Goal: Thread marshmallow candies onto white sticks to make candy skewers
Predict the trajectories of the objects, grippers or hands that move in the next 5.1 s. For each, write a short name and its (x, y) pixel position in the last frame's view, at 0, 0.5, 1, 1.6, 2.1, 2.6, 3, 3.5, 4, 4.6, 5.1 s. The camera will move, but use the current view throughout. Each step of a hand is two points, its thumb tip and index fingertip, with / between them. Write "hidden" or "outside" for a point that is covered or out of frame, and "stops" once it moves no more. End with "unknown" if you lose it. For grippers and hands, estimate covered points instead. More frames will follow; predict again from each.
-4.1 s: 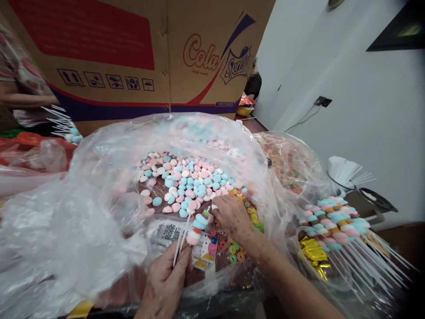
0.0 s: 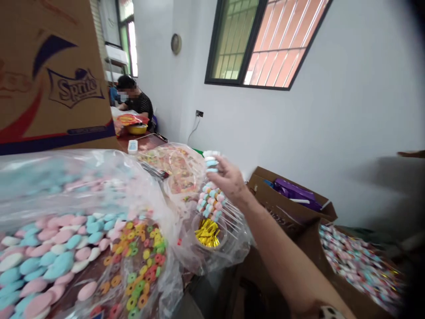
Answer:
marshmallow candy skewer: (212, 166) (216, 179) hidden hidden hidden hidden hidden hidden hidden hidden hidden
blue and white marshmallow pair: (211, 156) (215, 176) hidden hidden hidden hidden hidden hidden hidden hidden hidden
pink and white marshmallow pair: hidden hidden hidden hidden hidden (87, 277) (84, 277) (89, 283) (68, 279) (68, 288) (60, 308)
right hand: (207, 174)/(205, 159) (218, 182)/(214, 174) (196, 188)/(195, 183) (85, 294)/(88, 299) (94, 251)/(84, 260) (91, 274)/(82, 283) (89, 271)/(85, 273) (96, 283)/(86, 295) (61, 281)/(68, 271) (64, 288)/(62, 276) (64, 313)/(46, 308)

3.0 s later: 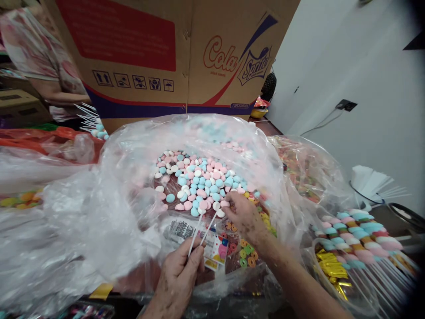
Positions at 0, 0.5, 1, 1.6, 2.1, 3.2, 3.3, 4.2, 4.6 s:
white skewer stick: (208, 229) (209, 229) (214, 232) (213, 231) (209, 234) (209, 233) (209, 233) (210, 234) (214, 237)
white skewer stick: (195, 234) (196, 234) (206, 234) (206, 233) (201, 234) (201, 234) (201, 234) (202, 235) (209, 242)
pink and white marshmallow pair: (223, 207) (221, 212) (230, 206) (226, 210) (220, 217) (208, 234) (208, 234) (209, 234) (214, 238)
left hand: (204, 246)/(206, 257) (206, 246)/(207, 253) (208, 248)/(211, 256) (207, 247)/(209, 258) (205, 247)/(207, 254) (206, 247)/(203, 264) (206, 247)/(203, 264) (209, 247)/(206, 263) (210, 252)/(214, 258)
right hand: (227, 206)/(224, 206) (224, 216)/(218, 218) (231, 205)/(227, 200) (227, 210)/(222, 199) (223, 223)/(213, 211) (248, 221)/(247, 222) (249, 222)/(246, 223) (247, 215)/(242, 217) (241, 214)/(244, 212)

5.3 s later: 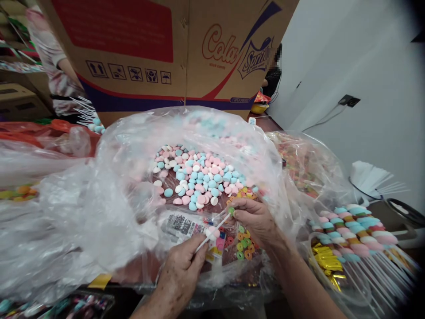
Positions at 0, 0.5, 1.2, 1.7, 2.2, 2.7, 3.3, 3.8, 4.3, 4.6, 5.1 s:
white skewer stick: (212, 233) (206, 229) (201, 225) (202, 224) (201, 225) (201, 226) (201, 226) (202, 226) (208, 228) stops
white skewer stick: (205, 240) (200, 228) (191, 227) (192, 227) (192, 228) (191, 228) (191, 228) (193, 228) (203, 227) (203, 227) (201, 232)
pink and white marshmallow pair: (212, 233) (206, 230) (201, 226) (201, 225) (201, 226) (201, 226) (201, 226) (202, 227) (207, 229) stops
green candy ring: (232, 211) (212, 223) (206, 217) (206, 217) (206, 217) (206, 217) (206, 217) (207, 218) (213, 222) stops
blue and white marshmallow pair: hidden hidden hidden (218, 197) (217, 199) (219, 212) (215, 210) (220, 206) (226, 203) (226, 203) (221, 206)
left hand: (205, 244)/(212, 252) (202, 240)/(203, 255) (200, 238)/(198, 258) (201, 236)/(199, 258) (201, 237)/(199, 259) (199, 237)/(198, 259) (199, 237)/(198, 257) (199, 237)/(198, 259) (204, 240)/(208, 247) (204, 240)/(205, 250) (203, 240)/(206, 245)
right hand: (232, 212)/(231, 208) (220, 222)/(211, 211) (225, 200)/(221, 201) (221, 196)/(216, 196) (221, 200)/(215, 203) (226, 213)/(220, 214) (221, 210)/(213, 209) (220, 214)/(212, 211) (229, 202)/(225, 196) (228, 203)/(223, 195) (225, 210)/(216, 197)

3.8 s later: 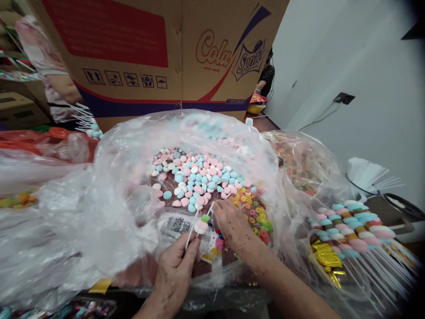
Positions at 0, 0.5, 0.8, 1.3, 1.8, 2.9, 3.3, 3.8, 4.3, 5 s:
white skewer stick: (201, 227) (207, 229) (207, 229) (207, 228) (206, 231) (207, 228) (213, 232) (213, 232) (209, 232) (202, 225)
white skewer stick: (192, 229) (202, 228) (202, 228) (200, 233) (198, 232) (198, 229) (203, 240) (203, 240) (200, 237) (191, 228)
pink and white marshmallow pair: (201, 228) (206, 229) (207, 229) (206, 229) (204, 233) (203, 232) (209, 237) (209, 236) (205, 236) (199, 232)
green candy ring: (205, 219) (212, 222) (212, 222) (212, 222) (207, 227) (207, 226) (214, 231) (215, 231) (209, 231) (203, 225)
blue and white marshmallow pair: (218, 207) (224, 203) (224, 203) (219, 207) (210, 223) (212, 219) (220, 225) (219, 224) (213, 227) (206, 218)
yellow candy ring: hidden hidden hidden hidden hidden hidden (235, 210) (227, 214) (220, 212) (210, 209)
left hand: (198, 238)/(197, 260) (203, 241)/(207, 247) (203, 241)/(205, 251) (202, 241)/(206, 246) (201, 241)/(205, 241) (203, 241)/(203, 253) (206, 246)/(209, 256) (206, 245)/(211, 251) (203, 243)/(208, 245) (199, 239)/(200, 250)
right hand: (219, 214)/(211, 212) (227, 202)/(223, 196) (225, 203)/(221, 195) (223, 210)/(214, 198) (215, 225)/(201, 213) (240, 215)/(236, 220) (236, 210)/(238, 209) (228, 216)/(224, 209) (226, 231)/(212, 215) (224, 194)/(217, 190)

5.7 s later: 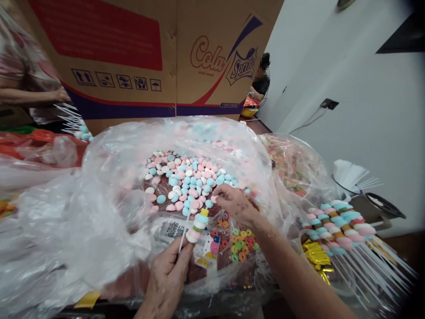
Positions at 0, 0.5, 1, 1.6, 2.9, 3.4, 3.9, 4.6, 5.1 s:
white skewer stick: (197, 229) (197, 229) (199, 229) (203, 229) (232, 215) (374, 199) hidden hidden hidden
white skewer stick: (184, 233) (184, 234) (186, 234) (193, 232) hidden hidden (184, 234) (189, 221) (192, 221)
pink and white marshmallow pair: (193, 236) (193, 236) (195, 236) (199, 236) (225, 230) hidden hidden hidden hidden
blue and white marshmallow pair: (201, 222) (201, 221) (203, 222) (207, 223) (229, 219) hidden hidden hidden hidden
pastel marshmallow pair: (214, 198) (209, 204) (213, 200) (217, 205) (234, 207) hidden hidden hidden hidden
left hand: (195, 243)/(195, 257) (193, 244)/(195, 252) (198, 244)/(198, 254) (197, 246)/(201, 249) unknown
right hand: (218, 199)/(215, 199) (213, 202)/(208, 205) (214, 203)/(213, 201) (217, 205)/(218, 200) (230, 220)/(230, 193) (380, 202)/(359, 183) (352, 188)/(342, 186) (198, 203)/(194, 207) (220, 202)/(220, 206)

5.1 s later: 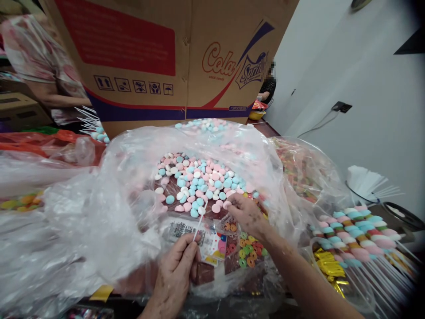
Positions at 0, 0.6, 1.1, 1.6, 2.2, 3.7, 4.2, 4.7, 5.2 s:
white skewer stick: (200, 222) (201, 223) (205, 226) (212, 229) (209, 229) (210, 229) (216, 233) (216, 234) (211, 234)
pink marshmallow pair: (227, 205) (214, 207) (215, 206) (226, 204) (221, 209) (211, 228) (217, 233) (217, 233) (211, 234)
orange candy ring: hidden hidden hidden hidden hidden hidden (230, 212) (231, 217) (215, 228)
left hand: (200, 241)/(202, 242) (200, 241)/(203, 243) (200, 244)/(203, 237) (201, 248)/(207, 239) (199, 247)/(204, 239) (202, 246)/(204, 243) (203, 251)/(210, 244) stops
right hand: (227, 205)/(227, 209) (219, 209)/(214, 212) (219, 208)/(216, 208) (226, 202)/(228, 202) (222, 210)/(219, 207) (250, 212)/(244, 213) (230, 218)/(227, 212) (233, 222)/(226, 214) (221, 238)/(210, 227)

